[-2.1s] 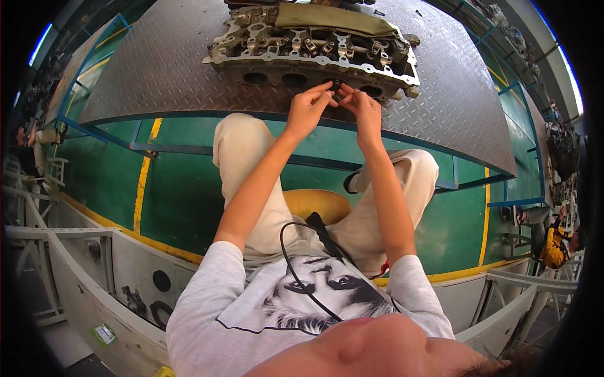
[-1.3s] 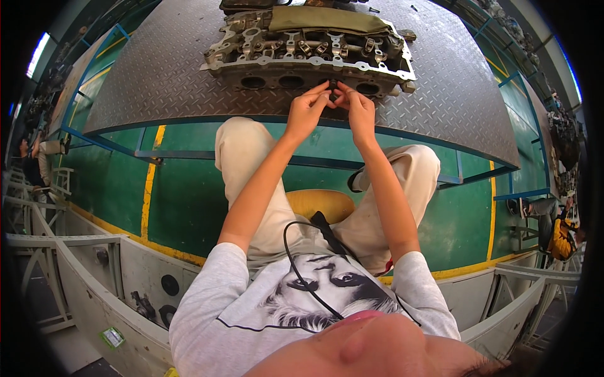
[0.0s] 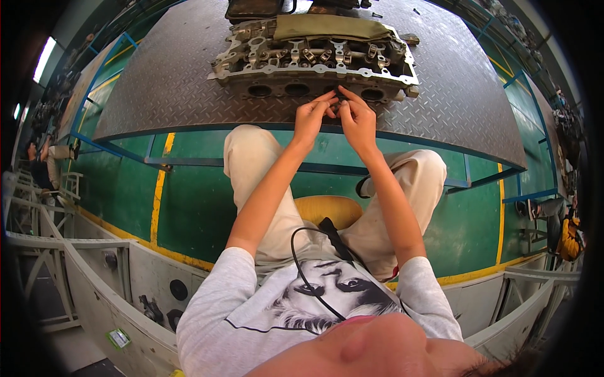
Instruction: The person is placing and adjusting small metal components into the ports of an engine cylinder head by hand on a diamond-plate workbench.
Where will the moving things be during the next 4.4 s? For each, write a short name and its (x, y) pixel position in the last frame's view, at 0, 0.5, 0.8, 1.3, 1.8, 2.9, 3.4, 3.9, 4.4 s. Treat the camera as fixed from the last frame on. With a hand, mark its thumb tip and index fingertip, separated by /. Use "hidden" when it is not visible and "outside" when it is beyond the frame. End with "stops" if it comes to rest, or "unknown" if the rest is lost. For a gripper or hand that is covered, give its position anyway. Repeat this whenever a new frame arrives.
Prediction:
right hand: (345, 103)/(343, 111) (343, 104)/(343, 112) (344, 105)/(343, 113) (343, 104)/(341, 109) (344, 105)/(342, 110) (344, 106)/(345, 114) (343, 108)/(346, 117) (351, 112)/(347, 118) (474, 179)/(462, 178)

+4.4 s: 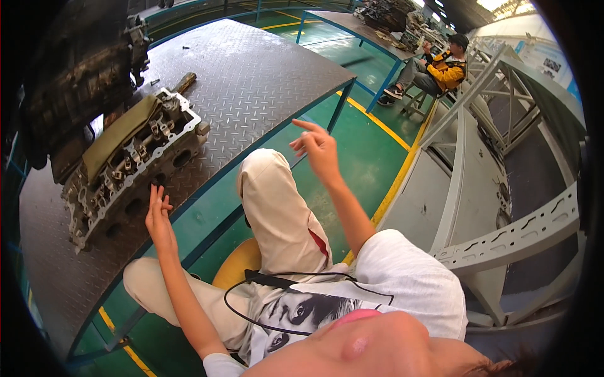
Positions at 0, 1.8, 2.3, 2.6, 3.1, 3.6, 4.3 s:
left hand: (156, 200)/(167, 212) (263, 233)/(263, 233) (139, 299)/(145, 294) (134, 269)/(143, 265) (157, 191)/(153, 183) (158, 198)/(151, 181) (155, 197)/(152, 188)

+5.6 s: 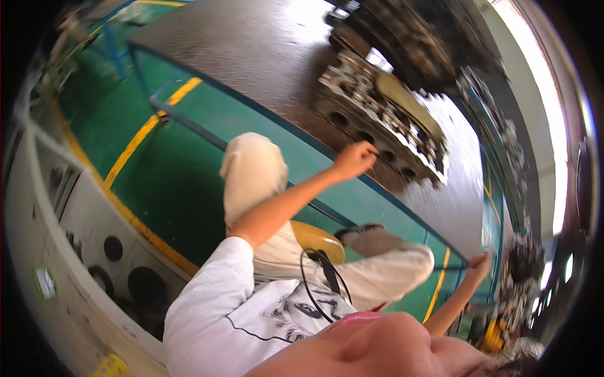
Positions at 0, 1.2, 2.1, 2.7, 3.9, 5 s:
right hand: (485, 251)/(483, 253) (393, 169)/(390, 157) (395, 167)/(390, 156) (394, 170)/(388, 159) (390, 167)/(385, 158) (390, 167)/(387, 157)

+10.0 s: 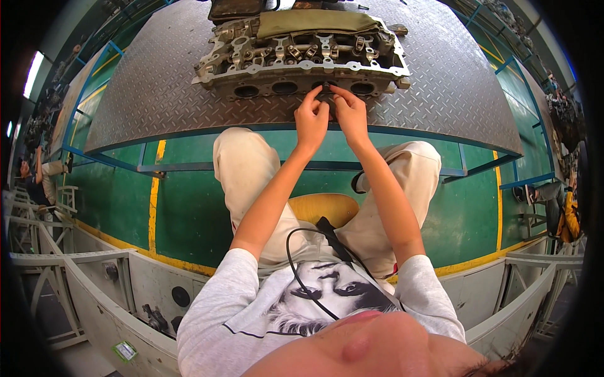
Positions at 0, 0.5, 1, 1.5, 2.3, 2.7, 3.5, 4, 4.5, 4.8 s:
left hand: (324, 104)/(322, 87) (324, 103)/(322, 86) (326, 103)/(322, 85) (321, 105)/(319, 92) (326, 146)/(323, 155) (304, 149)/(294, 155) (231, 115)/(226, 122) (218, 111)/(218, 122) (216, 113)/(220, 121) (225, 116)/(224, 129)
right hand: (337, 97)/(330, 86) (336, 96)/(329, 89) (334, 97)/(327, 90) (337, 96)/(326, 89) (461, 107)/(448, 93) (411, 190)/(413, 190) (408, 133)/(410, 130) (397, 108)/(401, 114) (401, 100)/(404, 106) (403, 106)/(405, 107)

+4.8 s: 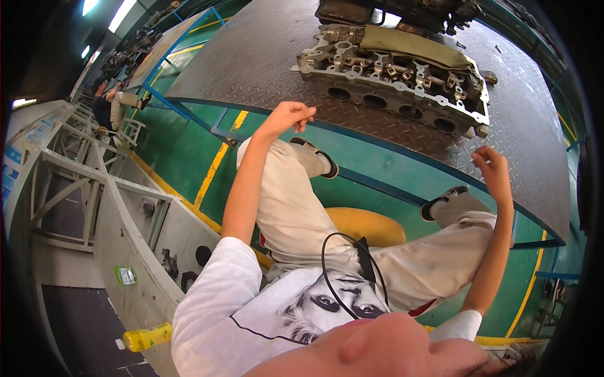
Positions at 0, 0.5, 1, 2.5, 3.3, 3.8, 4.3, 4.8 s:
left hand: (314, 109)/(309, 121) (314, 112)/(311, 120) (311, 113)/(304, 126) (356, 125)/(350, 132) (341, 116)/(333, 120) (340, 117)/(331, 121) (342, 121)/(336, 126) (333, 111)/(328, 117)
right hand: (476, 154)/(478, 156) (484, 151)/(485, 156) (483, 160)/(484, 163) (467, 162)/(469, 161) (479, 157)/(480, 158) (479, 128)/(477, 131) (484, 118)/(482, 121) (479, 128)/(477, 128)

